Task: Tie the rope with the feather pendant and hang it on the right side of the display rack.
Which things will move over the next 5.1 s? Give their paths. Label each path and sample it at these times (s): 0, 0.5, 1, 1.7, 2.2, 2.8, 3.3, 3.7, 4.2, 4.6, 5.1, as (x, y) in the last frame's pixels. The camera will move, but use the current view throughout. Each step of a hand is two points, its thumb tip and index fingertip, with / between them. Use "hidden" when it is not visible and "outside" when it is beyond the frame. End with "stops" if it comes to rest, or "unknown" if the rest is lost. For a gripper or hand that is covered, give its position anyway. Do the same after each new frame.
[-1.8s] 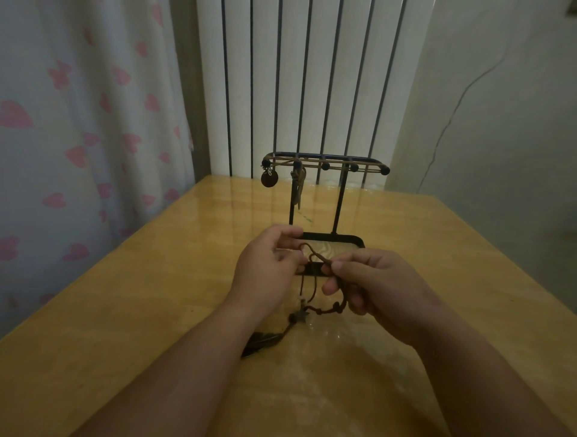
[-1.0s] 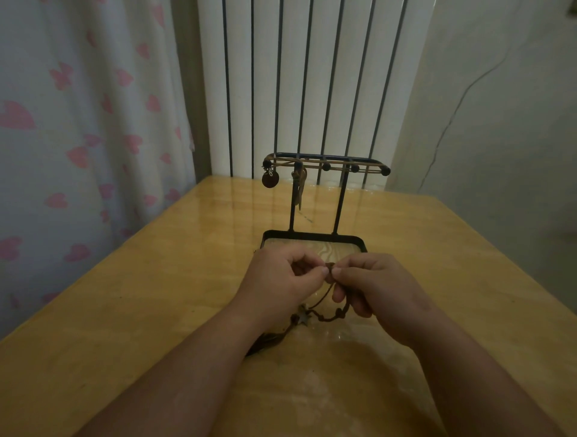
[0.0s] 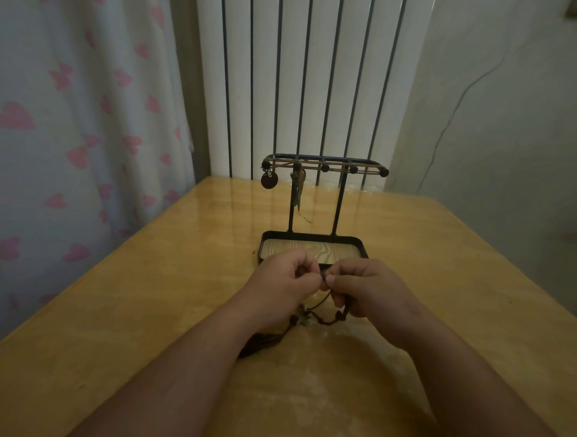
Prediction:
left hand: (321, 273)/(323, 279) (315, 270)/(318, 277) (314, 277)/(318, 282) (315, 279)/(318, 287) (317, 276)/(322, 285) (312, 278)/(316, 288) (310, 277)/(314, 286) (312, 274)/(317, 284) (313, 274)/(317, 286) (313, 264)/(317, 274) (311, 265)/(313, 276)
right hand: (327, 276)/(321, 290) (325, 278)/(320, 277) (318, 280)/(317, 281) (312, 280)/(318, 281) (313, 275)/(318, 279) (313, 276)/(315, 282) (313, 278)/(315, 277) (315, 274)/(318, 278) (312, 274)/(316, 279) (319, 260)/(319, 267) (318, 273)/(315, 271)

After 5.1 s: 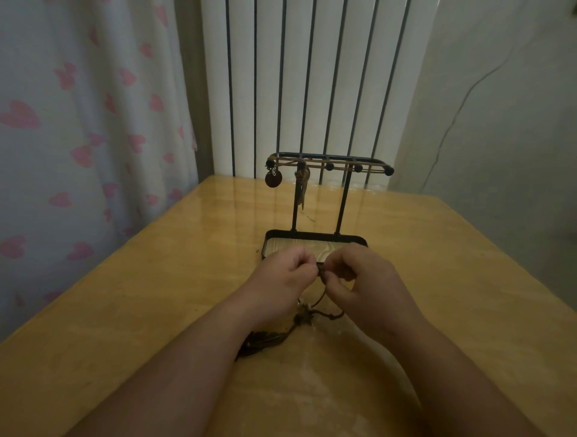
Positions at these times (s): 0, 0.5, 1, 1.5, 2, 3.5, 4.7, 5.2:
brown cord necklace with feather pendant: (305, 316) (305, 316) (306, 315) (305, 315) (305, 315) (319, 298) (324, 304) (324, 303)
left hand: (315, 264)/(317, 275) (317, 269)/(321, 278) (317, 260)/(325, 273) (318, 262)/(321, 278) (315, 258)/(321, 274) (299, 252)/(306, 267) (311, 253)/(322, 250) (314, 255)/(326, 252)
right hand: (322, 272)/(320, 270) (320, 271)/(325, 276) (325, 266)/(325, 271) (323, 269)/(325, 273) (324, 264)/(321, 261) (345, 244)/(344, 249) (347, 247)/(338, 243) (368, 243)/(357, 236)

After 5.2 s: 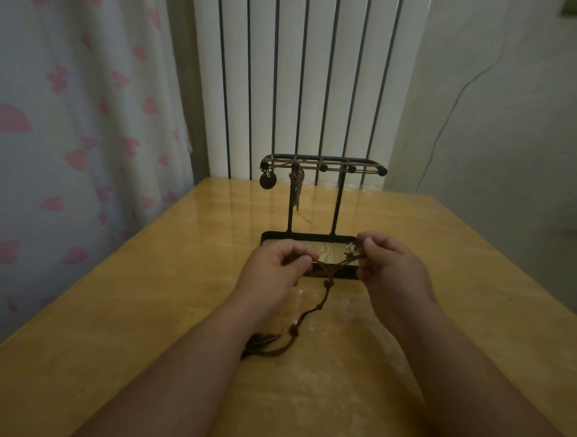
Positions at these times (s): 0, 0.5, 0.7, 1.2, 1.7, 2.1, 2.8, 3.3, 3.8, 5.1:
brown cord necklace with feather pendant: (320, 304) (317, 300) (317, 301) (312, 310) (313, 309) (309, 306) (306, 302) (306, 303) (309, 310) (307, 315)
left hand: (310, 256)/(321, 253) (307, 251)/(320, 247) (303, 248)/(314, 242) (297, 246)/(306, 239) (299, 258)/(301, 251) (311, 258)/(317, 261) (319, 263)/(325, 262) (316, 261)/(324, 262) (316, 259)/(324, 261) (317, 263)/(321, 267)
right hand: (363, 243)/(352, 237) (332, 259)/(321, 257) (320, 282)/(311, 270) (332, 284)/(316, 278) (337, 273)/(323, 268) (332, 270)/(331, 261) (323, 270)/(332, 256) (321, 272)/(328, 259) (316, 265)/(316, 265) (323, 270)/(317, 269)

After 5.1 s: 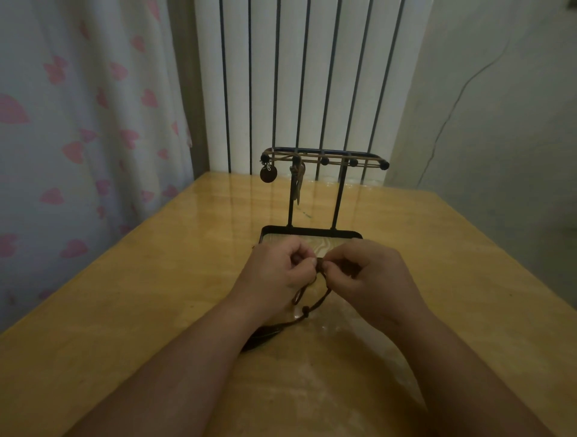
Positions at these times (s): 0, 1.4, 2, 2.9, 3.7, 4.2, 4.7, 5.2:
brown cord necklace with feather pendant: (307, 309) (306, 311) (305, 304) (308, 301) (305, 294) (307, 292) (307, 294) (305, 289)
left hand: (317, 257)/(321, 261) (318, 265)/(321, 273) (312, 255)/(318, 267) (310, 250)/(315, 262) (312, 245)/(318, 255) (313, 248)/(317, 258) (312, 252)/(320, 239) (306, 251)/(313, 232)
right hand: (323, 264)/(317, 263) (314, 268)/(318, 269) (318, 260)/(324, 264) (323, 258)/(325, 262) (332, 248)/(328, 257) (321, 258)/(319, 254) (319, 260)/(319, 256) (332, 259)/(329, 244)

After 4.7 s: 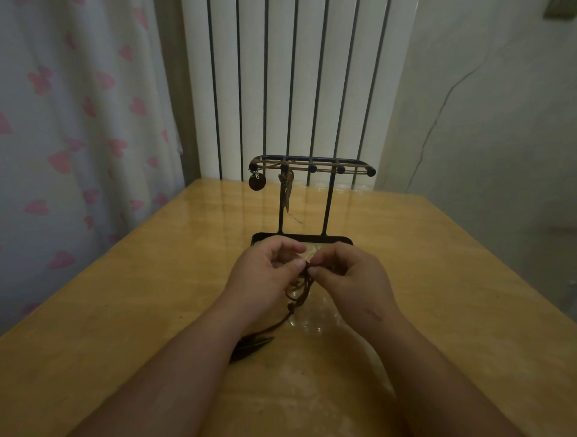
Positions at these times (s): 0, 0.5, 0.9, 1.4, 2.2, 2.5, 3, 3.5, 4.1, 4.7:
brown cord necklace with feather pendant: (297, 301) (295, 297) (298, 301) (294, 297) (294, 292) (290, 287) (292, 287) (296, 288) (296, 289) (298, 297)
left hand: (302, 259)/(309, 246) (296, 258)/(302, 239) (302, 263)/(306, 251) (293, 266)/(307, 262) (297, 264)/(296, 257) (271, 249)/(276, 238) (282, 261)/(286, 245) (296, 259)/(301, 247) (298, 260)/(303, 248) (307, 269)/(314, 263)
right hand: (309, 267)/(308, 262) (321, 266)/(318, 250) (323, 262)/(319, 252) (319, 266)/(313, 264) (307, 270)/(301, 259) (336, 256)/(324, 254) (360, 225)/(357, 229) (350, 232)/(343, 236) (317, 255)/(315, 248) (343, 256)/(329, 265)

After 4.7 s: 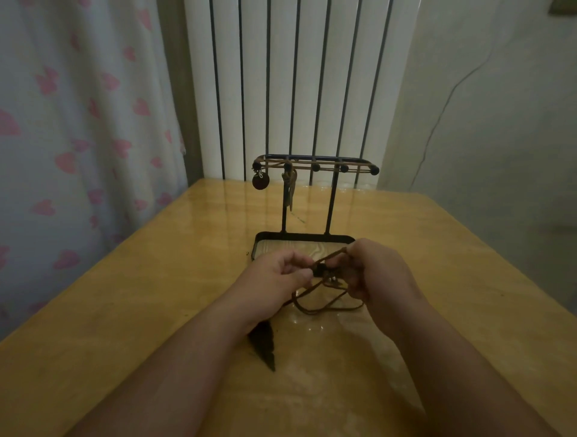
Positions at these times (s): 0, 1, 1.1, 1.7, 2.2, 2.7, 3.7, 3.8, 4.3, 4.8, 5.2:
brown cord necklace with feather pendant: (302, 296) (298, 297) (300, 299) (327, 317) (335, 313) (325, 305) (323, 306) (324, 306) (322, 305) stops
left hand: (311, 268)/(318, 261) (284, 237)/(290, 246) (286, 241)/(294, 250) (303, 258)/(306, 269) (302, 257)/(310, 254) (300, 258)/(311, 252) (309, 252)/(312, 252) (308, 251)/(312, 250) (308, 259)/(309, 266) (305, 259)/(306, 269) (307, 262)/(306, 272)
right hand: (347, 254)/(332, 263) (287, 338)/(279, 316) (297, 336)/(289, 327) (308, 278)/(301, 275) (314, 262)/(309, 270) (317, 266)/(310, 268) (320, 252)/(312, 256) (321, 251)/(313, 255) (316, 257)/(307, 268) (315, 261)/(311, 259) (310, 270)/(312, 275)

